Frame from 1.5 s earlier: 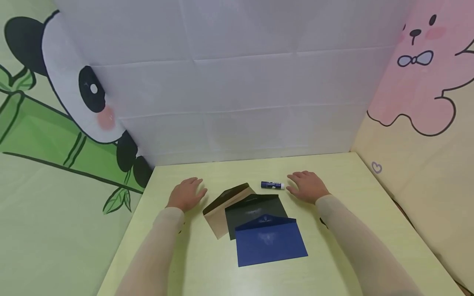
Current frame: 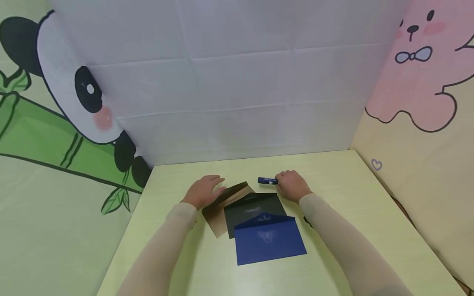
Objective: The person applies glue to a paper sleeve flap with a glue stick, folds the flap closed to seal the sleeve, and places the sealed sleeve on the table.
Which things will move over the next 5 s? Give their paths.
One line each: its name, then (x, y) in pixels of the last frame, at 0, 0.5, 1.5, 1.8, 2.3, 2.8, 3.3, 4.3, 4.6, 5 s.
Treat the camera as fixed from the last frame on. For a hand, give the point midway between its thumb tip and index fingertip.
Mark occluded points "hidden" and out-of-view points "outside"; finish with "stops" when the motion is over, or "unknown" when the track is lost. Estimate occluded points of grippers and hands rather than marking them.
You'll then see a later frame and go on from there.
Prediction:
blue and white glue stick: (272, 182) (272, 192) (264, 199) (265, 202) (265, 206) (266, 211) (269, 207) (270, 202) stops
dark blue glue stick cap: (261, 180) (260, 191) (251, 200) (253, 201) (255, 206) (256, 210) (259, 207) (260, 201) stops
left hand: (218, 184) (229, 193) (248, 202) (250, 203) (253, 209) (253, 213) (256, 210) (256, 205) stops
right hand: (271, 183) (271, 194) (263, 200) (262, 202) (261, 210) (262, 213) (265, 209) (265, 204) stops

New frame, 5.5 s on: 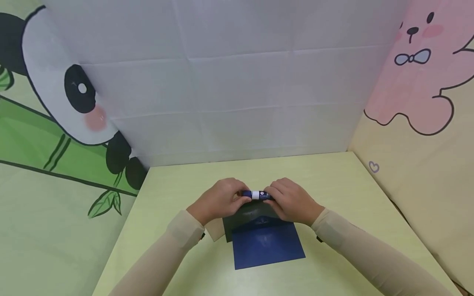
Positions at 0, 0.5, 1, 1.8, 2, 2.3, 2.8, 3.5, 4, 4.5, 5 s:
blue and white glue stick: (262, 196) (269, 196) (271, 198) (272, 198) (272, 198) (272, 199) (272, 199) (271, 194) (269, 194) (266, 190) (263, 192)
dark blue glue stick cap: (247, 194) (225, 183) (205, 183) (206, 186) (205, 187) (204, 188) (205, 189) hidden hidden (203, 188) (203, 188)
left hand: (243, 198) (222, 187) (201, 185) (199, 187) (198, 187) (197, 189) (199, 189) (208, 182) (222, 187) (236, 193) (246, 202)
right hand: (257, 196) (263, 196) (265, 199) (267, 200) (267, 200) (266, 200) (266, 200) (265, 196) (261, 197) (257, 193) (253, 193)

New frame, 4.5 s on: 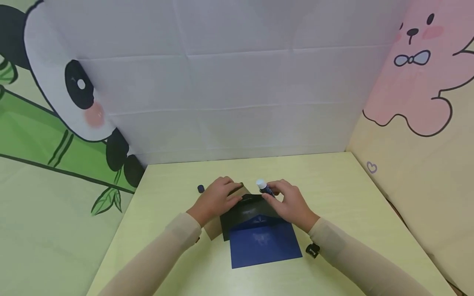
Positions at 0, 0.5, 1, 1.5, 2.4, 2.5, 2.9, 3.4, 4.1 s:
left hand: (235, 192) (245, 201) (256, 205) (256, 206) (258, 208) (258, 207) (259, 207) stops

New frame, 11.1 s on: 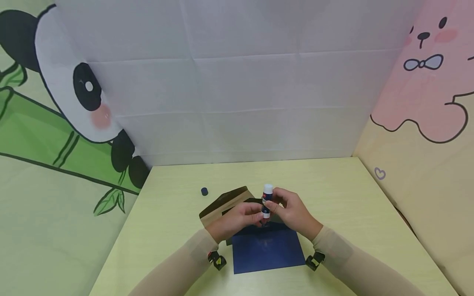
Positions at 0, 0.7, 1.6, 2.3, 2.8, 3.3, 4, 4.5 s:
blue and white glue stick: (267, 201) (266, 201) (267, 202) (266, 202) (266, 202) (266, 203) (279, 195) (283, 195)
left hand: (262, 214) (259, 217) (262, 215) (261, 217) (261, 218) (262, 218) (223, 204) (209, 208)
right hand: (258, 201) (257, 201) (259, 203) (257, 203) (257, 204) (258, 205) (268, 195) (272, 194)

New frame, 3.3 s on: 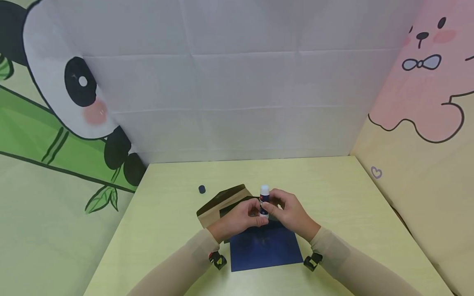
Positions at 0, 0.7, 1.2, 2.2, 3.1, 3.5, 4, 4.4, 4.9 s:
blue and white glue stick: (264, 201) (277, 193) (281, 193) (283, 195) (281, 184) (266, 185) (256, 193) (257, 193) (266, 190)
dark green envelope: (272, 218) (272, 218) (272, 218) (257, 215) (262, 201) stops
left hand: (260, 216) (221, 203) (207, 206) (227, 206) (239, 200) stops
right hand: (256, 203) (267, 193) (271, 192) (272, 194) (271, 184) (257, 188) (247, 197) (250, 198) (258, 196)

